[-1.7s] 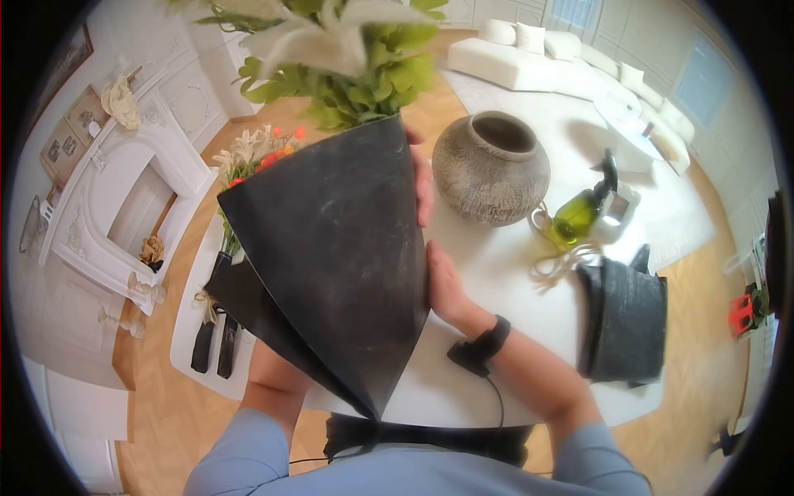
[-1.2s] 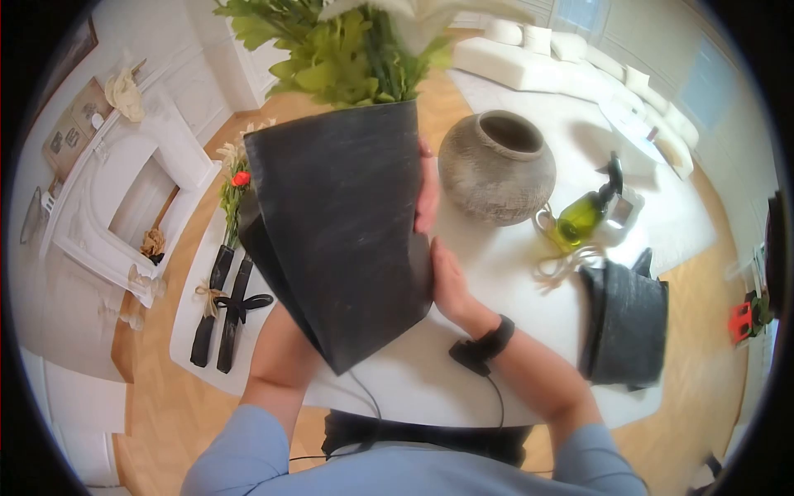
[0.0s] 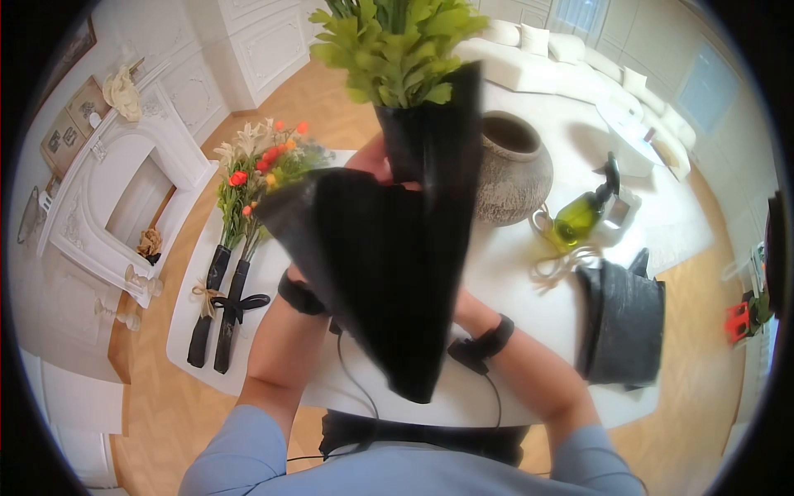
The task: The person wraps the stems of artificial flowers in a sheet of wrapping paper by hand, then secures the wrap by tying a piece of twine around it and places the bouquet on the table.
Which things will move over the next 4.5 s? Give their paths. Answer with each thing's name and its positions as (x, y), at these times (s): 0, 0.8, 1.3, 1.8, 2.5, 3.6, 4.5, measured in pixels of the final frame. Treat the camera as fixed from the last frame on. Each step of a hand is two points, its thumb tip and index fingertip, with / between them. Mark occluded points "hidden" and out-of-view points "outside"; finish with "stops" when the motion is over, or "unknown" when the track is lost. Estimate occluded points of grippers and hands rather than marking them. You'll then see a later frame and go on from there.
bunch of blue and white artificial flowers with green leaves: (397, 47) (358, 55) (359, 59) (331, 65) (341, 85) (279, 79) (323, 54)
black wrapping paper sheet: (391, 254) (437, 216) (409, 236) (387, 254) (421, 283) (418, 307) (430, 266)
left hand: (397, 175)/(421, 122) (407, 179)/(413, 129) (395, 178)/(409, 141) (378, 168)/(423, 168) (417, 236)/(437, 197) (426, 249)/(455, 242) (470, 226)/(464, 200)
right hand: (430, 239)/(396, 251) (429, 243)/(414, 282) (418, 248)/(394, 245) (403, 272)/(378, 283) (428, 248)/(401, 256) (436, 244)/(409, 264) (433, 247)/(405, 266)

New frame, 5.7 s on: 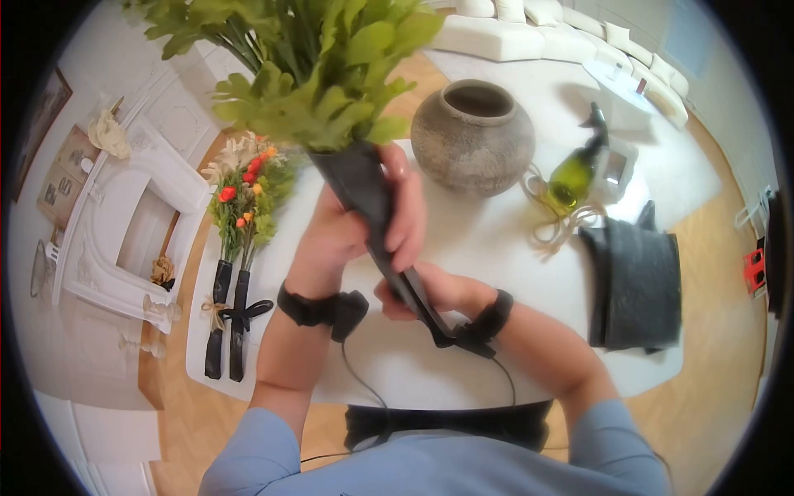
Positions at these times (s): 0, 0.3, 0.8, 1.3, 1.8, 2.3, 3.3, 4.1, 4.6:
bunch of blue and white artificial flowers with green leaves: (310, 68) (315, 62) (286, 65) (276, 75) (335, 75) (342, 79) (322, 72) (233, 89) (266, 101)
black wrapping paper sheet: (382, 236) (382, 231) (376, 237) (375, 225) (380, 212) (388, 219) (388, 261) (346, 254) (353, 263)
left hand: (381, 219)/(394, 159) (391, 207)/(387, 157) (365, 216)/(375, 174) (373, 194)/(373, 170) (399, 154)/(390, 152) (419, 236)/(396, 216) (412, 241)/(387, 227) (293, 117)/(292, 148) (310, 121)/(309, 152)
right hand: (389, 258)/(382, 296) (401, 234)/(375, 251) (395, 237)/(378, 267) (396, 247)/(387, 285) (373, 271)/(379, 269) (380, 285)/(378, 277) (380, 286)/(386, 282) (379, 304)/(374, 318) (378, 325)/(375, 321)

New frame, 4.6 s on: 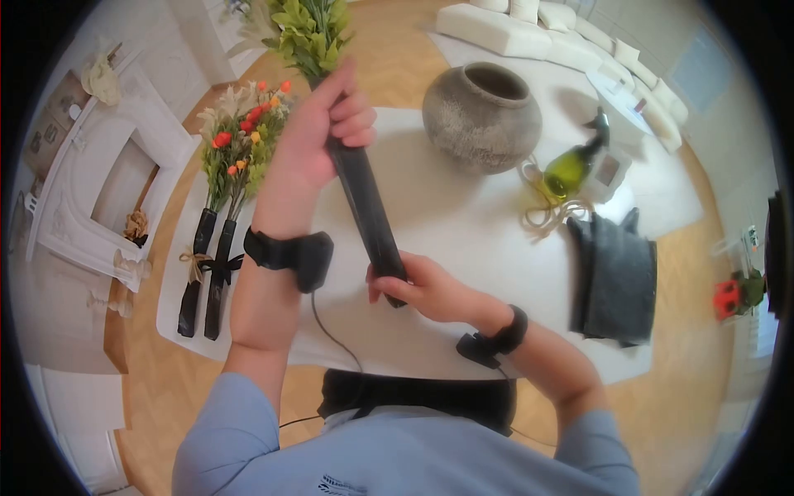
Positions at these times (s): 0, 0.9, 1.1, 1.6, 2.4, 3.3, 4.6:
bunch of blue and white artificial flowers with green leaves: (308, 35) (403, 5) outside (258, 3) (364, 79) (392, 98) (367, 102)
black wrapping paper sheet: (366, 211) (405, 239) (391, 210) (369, 215) (387, 225) (393, 222) (380, 221)
piece of tan twine: (553, 216) (553, 216) (553, 216) (553, 216) (553, 216) (553, 216) (655, 161)
piece of tan twine: (538, 223) (538, 223) (538, 223) (538, 223) (538, 223) (538, 223) (625, 203)
left hand: (348, 63)/(342, 93) (455, 206)/(413, 188) (423, 130)/(395, 145) (323, 59)/(314, 91) (367, 129)/(390, 160) (403, 240)/(417, 237) (382, 244)/(401, 229)
right hand: (379, 281)/(374, 278) (395, 260)/(399, 242) (396, 262)/(398, 241) (399, 271)/(379, 274) (394, 284)/(385, 289) (498, 279)/(493, 275) (646, 118)/(653, 124)

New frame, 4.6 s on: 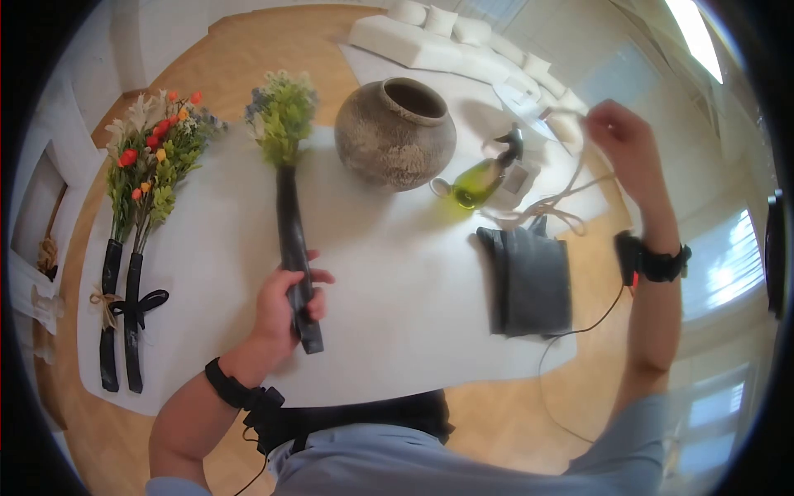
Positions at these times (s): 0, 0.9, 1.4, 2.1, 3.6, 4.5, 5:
bunch of blue and white artificial flowers with green leaves: (283, 118) (283, 118) (284, 121) (300, 128) (304, 137) (297, 140) (294, 134)
black wrapping paper sheet: (294, 248) (293, 255) (300, 260) (308, 268) (304, 289) (301, 281) (288, 280)
piece of tan twine: (573, 174) (439, 256) (287, 248) (295, 252) (277, 254) (301, 259) (290, 252)
piece of tan twine: (543, 215) (472, 285) stops
left hand: (298, 273)/(316, 255) (297, 271)/(318, 252) (304, 282)/(319, 290) (300, 270)/(308, 255) (300, 270)/(310, 282) (287, 254)/(318, 280) (273, 249)/(310, 281)
right hand: (572, 139)/(577, 143) (415, 188)/(416, 204) (298, 224)/(283, 248) (298, 248)/(295, 254) (194, 198)/(209, 216) (324, 239)/(311, 246) (268, 246)/(243, 233)

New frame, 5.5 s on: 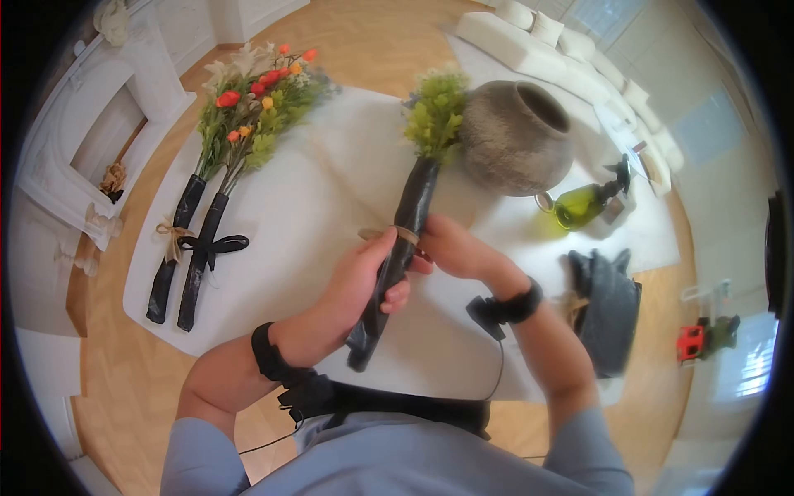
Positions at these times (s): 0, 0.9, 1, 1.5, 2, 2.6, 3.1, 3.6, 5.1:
bunch of blue and white artificial flowers with green leaves: (435, 114) (444, 107) (447, 97) (441, 88) (438, 96) (437, 108) (435, 103) (443, 118) (458, 128)
black wrapping paper sheet: (397, 258) (404, 247) (402, 240) (399, 246) (402, 253) (401, 254) (399, 253) (403, 257) (403, 266)
piece of tan twine: (406, 234) (410, 235) (408, 233) (403, 232) (409, 239) (408, 238) (406, 237) (406, 237) (412, 259)
left hand: (388, 225)/(418, 263) (398, 231)/(409, 256) (407, 239)/(415, 257) (399, 226)/(414, 248) (393, 226)/(415, 276) (396, 228)/(413, 273) (390, 226)/(412, 273) (386, 228)/(400, 241) (395, 279)/(396, 271)
right hand: (408, 230)/(397, 233) (474, 244)/(479, 251) (442, 217)/(446, 227) (446, 198)/(432, 207) (400, 229)/(371, 208) (413, 222)/(395, 200) (405, 231)/(383, 220) (422, 230)/(416, 241) (418, 238)/(417, 253)

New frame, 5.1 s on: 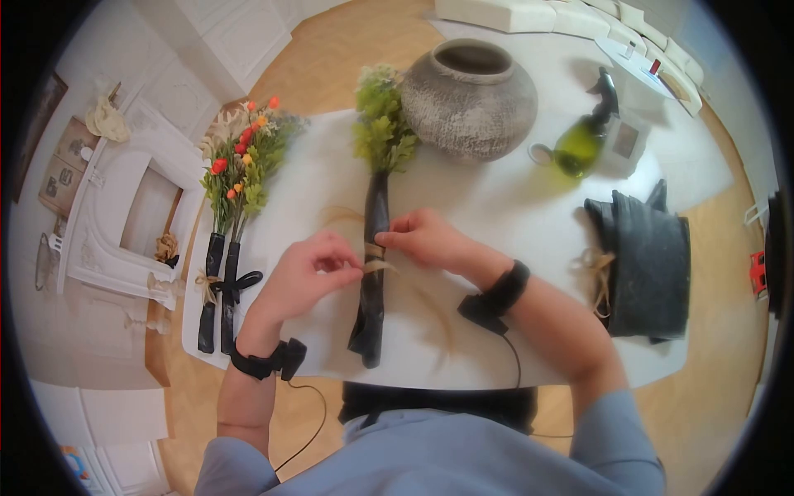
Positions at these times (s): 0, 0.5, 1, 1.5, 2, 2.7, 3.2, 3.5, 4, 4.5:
bunch of blue and white artificial flowers with green leaves: (383, 120) (377, 128) (380, 125) (377, 124) (372, 126) (379, 110) (361, 116) (345, 127) stops
black wrapping paper sheet: (373, 267) (375, 273) (374, 272) (376, 265) (375, 267) (379, 255) (368, 262) (372, 268) (377, 281) (378, 287)
piece of tan twine: (376, 258) (373, 255) (374, 254) (380, 239) (378, 242) (381, 230) (370, 233) (371, 249) (364, 257) (368, 250)
left hand: (358, 280)/(356, 274) (382, 262)/(371, 243) (384, 302)/(392, 301) (362, 328)/(390, 319) (368, 341)/(386, 316) (404, 246)/(396, 232) (368, 244)/(375, 243) (307, 227)/(308, 251) (336, 185)/(344, 211) (361, 187)/(376, 197)
right hand: (380, 237)/(386, 251) (379, 240)/(388, 255) (380, 233)/(384, 246) (385, 225)/(388, 234) (385, 225)/(387, 235) (389, 211)/(387, 226) (382, 217)/(378, 232) (379, 227)/(379, 242) (381, 253)/(389, 247) (378, 255)/(380, 261)

